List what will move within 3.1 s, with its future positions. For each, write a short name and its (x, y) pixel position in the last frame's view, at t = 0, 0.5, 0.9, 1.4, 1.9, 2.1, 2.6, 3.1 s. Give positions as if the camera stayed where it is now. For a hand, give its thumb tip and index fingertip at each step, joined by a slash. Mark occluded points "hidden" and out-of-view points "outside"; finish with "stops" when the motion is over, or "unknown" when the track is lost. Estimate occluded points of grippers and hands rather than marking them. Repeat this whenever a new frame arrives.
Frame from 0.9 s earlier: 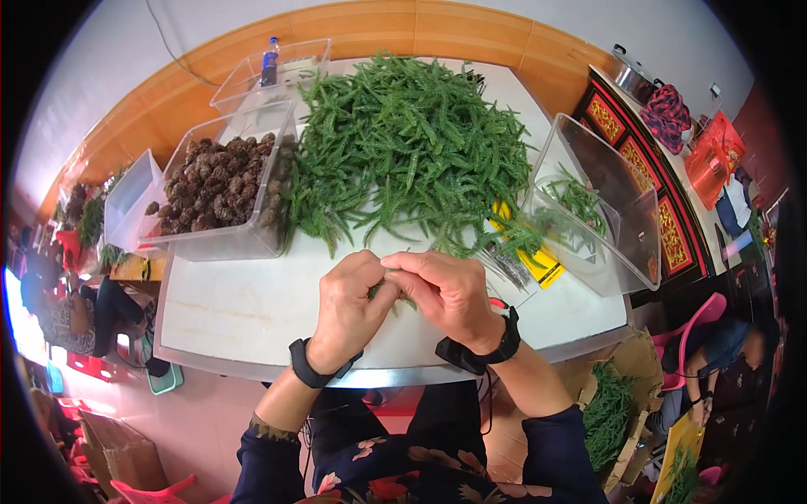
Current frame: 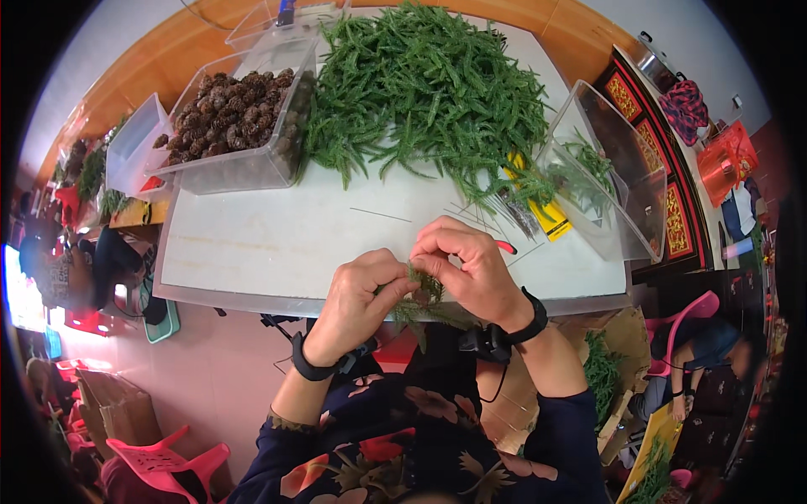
green artificial pine sprig with pine cone: (420, 297) (414, 316) stops
left hand: (408, 283)/(409, 276) (396, 267)/(420, 289) (415, 293)/(428, 292) (410, 287)/(419, 287) (408, 291)/(409, 287) (409, 290)/(410, 287) (411, 288)/(415, 290) (415, 300)/(412, 291)
right hand: (416, 260)/(419, 258) (420, 274)/(422, 273) (418, 277)/(419, 278) (426, 274)/(427, 269) (425, 287)/(414, 281) (420, 294)/(412, 285) (434, 303)/(429, 287) (427, 286)/(418, 286)

